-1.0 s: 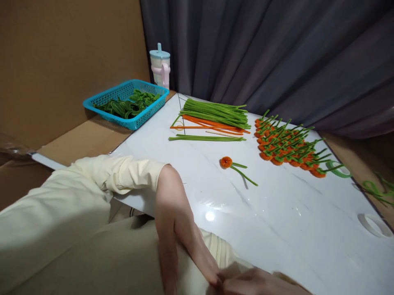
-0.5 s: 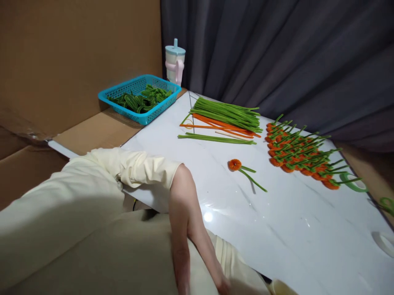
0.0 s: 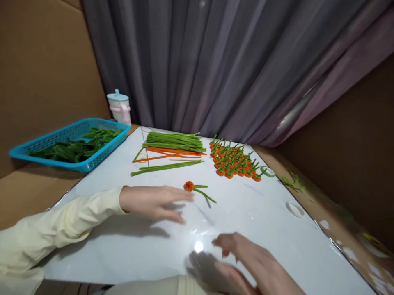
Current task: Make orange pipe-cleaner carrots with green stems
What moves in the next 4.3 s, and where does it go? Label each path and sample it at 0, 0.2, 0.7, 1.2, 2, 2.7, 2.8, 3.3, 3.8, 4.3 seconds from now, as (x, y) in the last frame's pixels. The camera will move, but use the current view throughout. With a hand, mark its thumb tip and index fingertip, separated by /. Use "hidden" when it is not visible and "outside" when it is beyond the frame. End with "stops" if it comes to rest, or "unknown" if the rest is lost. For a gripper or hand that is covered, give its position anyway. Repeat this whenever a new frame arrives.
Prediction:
orange pipe-cleaner carrot with green stem: (189, 187) (189, 187) (190, 178) (192, 184) (193, 181) (191, 182) (191, 182) (190, 184) (193, 187) (193, 192)
left hand: (181, 224)/(200, 204) (191, 199)/(196, 172) (192, 174)/(194, 173) (193, 181)/(196, 179) (192, 180)/(197, 178) (191, 179)/(198, 178) (191, 179)/(198, 178) (194, 178)/(195, 179) (195, 182)/(197, 183) (198, 191)/(198, 190)
right hand: (223, 264)/(213, 249) (220, 213)/(216, 208) (221, 175)/(218, 170) (206, 181)/(205, 169) (222, 175)/(220, 168) (220, 172)/(225, 169) (220, 172)/(224, 170) (215, 178)/(215, 172) (208, 180)/(202, 171) (206, 185)/(203, 180)

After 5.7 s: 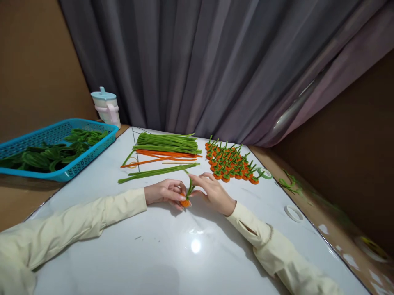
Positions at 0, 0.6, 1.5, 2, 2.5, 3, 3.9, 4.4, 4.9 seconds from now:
orange pipe-cleaner carrot with green stem: (186, 202) (184, 193) (181, 186) (181, 192) (180, 187) (183, 189) (185, 183) (185, 193) (187, 188)
left hand: (186, 199)/(185, 195) (185, 188)/(186, 187) (184, 181)/(183, 184) (185, 187)/(185, 189) (184, 182)/(183, 182) (188, 184)/(185, 183) (186, 186)/(194, 184) (190, 195)/(186, 203) (195, 186)/(189, 195)
right hand: (193, 190)/(187, 177) (192, 193)/(193, 194) (190, 195)/(185, 189) (188, 193)/(189, 201) (188, 192)/(187, 193) (192, 187)/(190, 193) (198, 188)/(193, 183) (206, 193)/(194, 199) (201, 191)/(196, 198)

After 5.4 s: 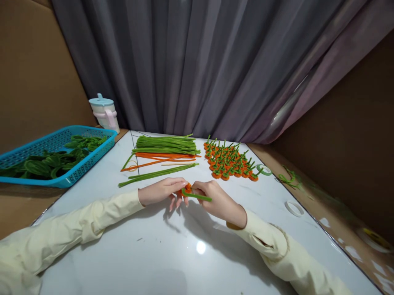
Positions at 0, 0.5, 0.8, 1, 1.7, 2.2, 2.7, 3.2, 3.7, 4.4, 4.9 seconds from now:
orange pipe-cleaner carrot with green stem: (186, 190) (184, 189) (184, 197) (182, 197) (180, 196) (180, 197) (180, 197) (180, 206) (180, 204) (180, 195) (181, 201)
left hand: (190, 183)/(188, 195) (190, 181)/(187, 191) (190, 189)/(187, 197) (188, 190)/(183, 197) (186, 188)/(181, 194) (188, 189)/(187, 193) (187, 193)/(189, 196) (184, 216)/(185, 212) (188, 209)/(187, 209) (180, 196)/(186, 199) (177, 199)/(177, 206)
right hand: (206, 199)/(198, 200) (201, 196)/(194, 198) (198, 201)/(191, 204) (191, 199)/(189, 205) (189, 198)/(190, 207) (188, 194)/(190, 186) (198, 197)/(194, 196) (206, 201)/(196, 204) (206, 213)/(197, 216) (206, 202)/(197, 197) (183, 204)/(188, 210)

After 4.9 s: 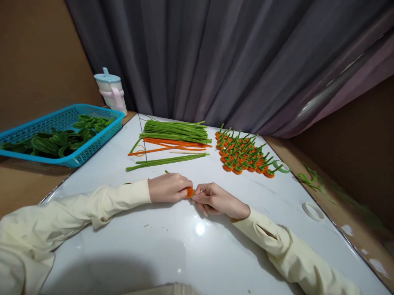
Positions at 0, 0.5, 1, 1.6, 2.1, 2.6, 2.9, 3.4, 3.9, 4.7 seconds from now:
orange pipe-cleaner carrot with green stem: (190, 193) (186, 189) (185, 190) (163, 187) (164, 185) (167, 190) (167, 190) (168, 195) (165, 190) (168, 192)
left hand: (185, 189)/(185, 197) (182, 186)/(182, 193) (184, 189)/(188, 194) (161, 185)/(163, 188) (162, 182)/(163, 188) (165, 188)/(170, 191) (164, 188)/(170, 192) (163, 191)/(170, 195) (166, 189)/(175, 190) (163, 174)/(164, 186)
right hand: (192, 196)/(197, 202) (192, 194)/(196, 199) (190, 196)/(195, 204) (164, 186)/(170, 195) (169, 187)/(173, 196) (170, 190)/(172, 198) (172, 192)/(174, 197) (176, 201)/(178, 204) (177, 195)/(178, 200) (180, 194)/(180, 201)

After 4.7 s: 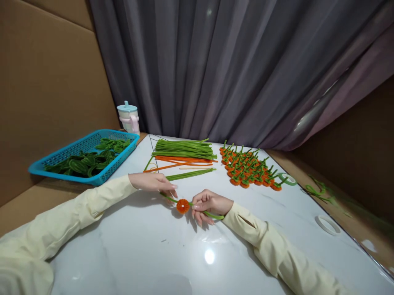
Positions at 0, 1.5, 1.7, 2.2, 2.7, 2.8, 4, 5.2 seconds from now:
orange pipe-cleaner carrot with green stem: (183, 206) (175, 206) (174, 206) (177, 201) (176, 201) (177, 203) (182, 202) (185, 205)
left hand: (179, 189)/(178, 201) (172, 205)/(166, 214) (171, 206)/(167, 215) (176, 201)/(177, 203) (176, 200)/(176, 206) (175, 202)/(173, 210) (179, 189)/(170, 199) (181, 202)/(179, 206)
right hand: (194, 207)/(194, 215) (187, 211)/(190, 218) (187, 211)/(191, 219) (186, 206)/(188, 214) (184, 207)/(186, 215) (184, 210)/(189, 217) (184, 200)/(182, 204) (187, 202)/(185, 205)

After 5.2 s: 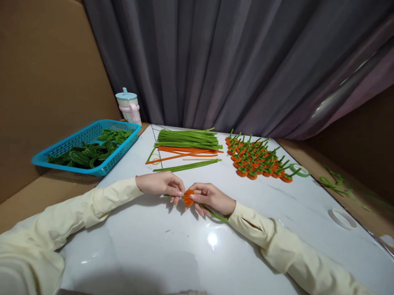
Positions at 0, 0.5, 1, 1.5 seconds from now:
orange pipe-cleaner carrot with green stem: (189, 197) (193, 188) (191, 191) (189, 202)
left hand: (185, 194)/(182, 198) (189, 190)/(188, 194) (186, 192)/(183, 202) (180, 199)/(174, 207)
right hand: (190, 194)/(189, 197) (196, 187)/(192, 186) (193, 188)/(192, 188) (187, 202)/(188, 210)

